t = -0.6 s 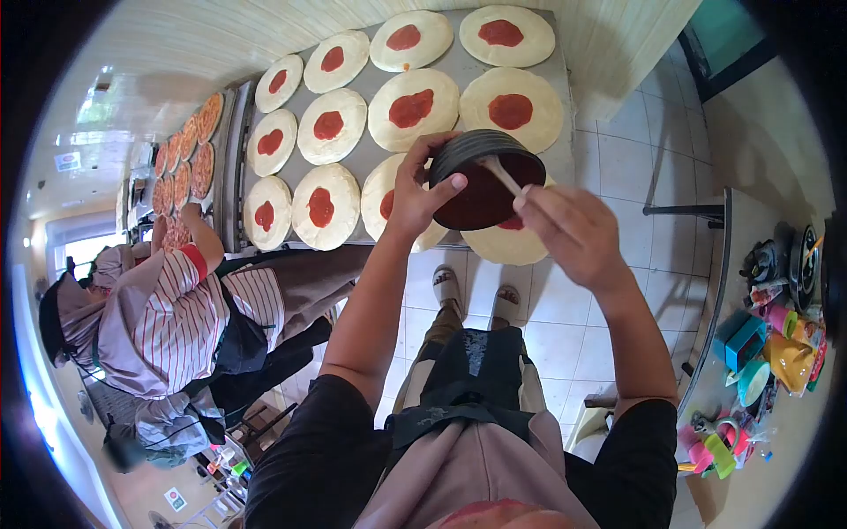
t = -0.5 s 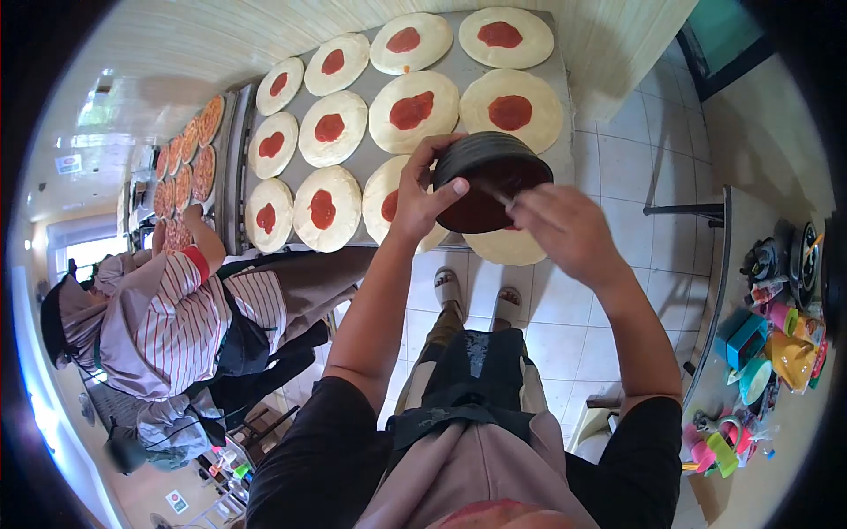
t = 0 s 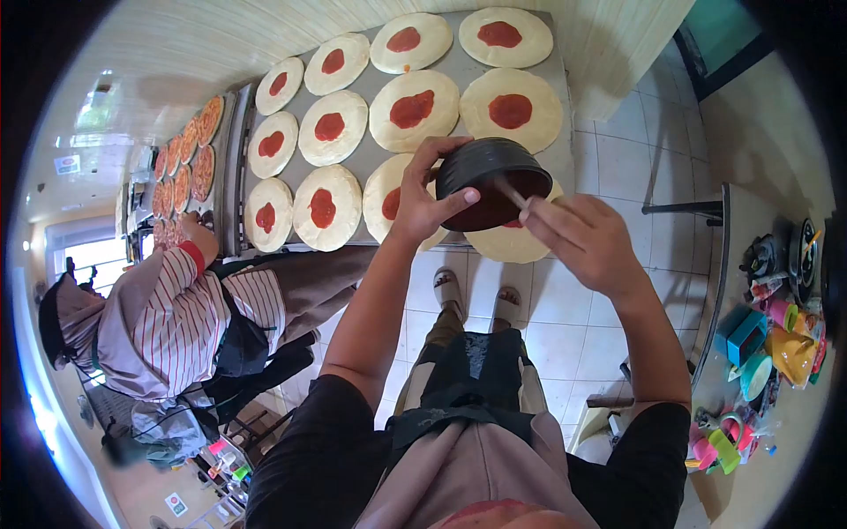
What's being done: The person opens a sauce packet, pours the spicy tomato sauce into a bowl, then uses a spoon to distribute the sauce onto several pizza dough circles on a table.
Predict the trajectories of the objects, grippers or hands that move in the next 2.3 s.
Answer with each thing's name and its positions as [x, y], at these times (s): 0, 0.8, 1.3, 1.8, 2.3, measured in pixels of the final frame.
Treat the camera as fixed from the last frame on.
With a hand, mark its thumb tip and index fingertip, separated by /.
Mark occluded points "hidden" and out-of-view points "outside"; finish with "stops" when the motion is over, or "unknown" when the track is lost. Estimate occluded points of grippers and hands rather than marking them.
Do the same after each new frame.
black ribbed bowl: [492, 183] [493, 165] [499, 172] [476, 155] [494, 157]
small spoon: [511, 193] [533, 164] [507, 212] [533, 207] [536, 176]
left hand: [477, 195]/[465, 143] [495, 160]/[464, 133] [507, 169]/[474, 139] [486, 149]/[449, 126] [510, 151]/[468, 128]
right hand: [547, 240]/[532, 218] [555, 203]/[548, 185] [536, 219]/[524, 217] [548, 240]/[546, 226] [552, 200]/[552, 187]

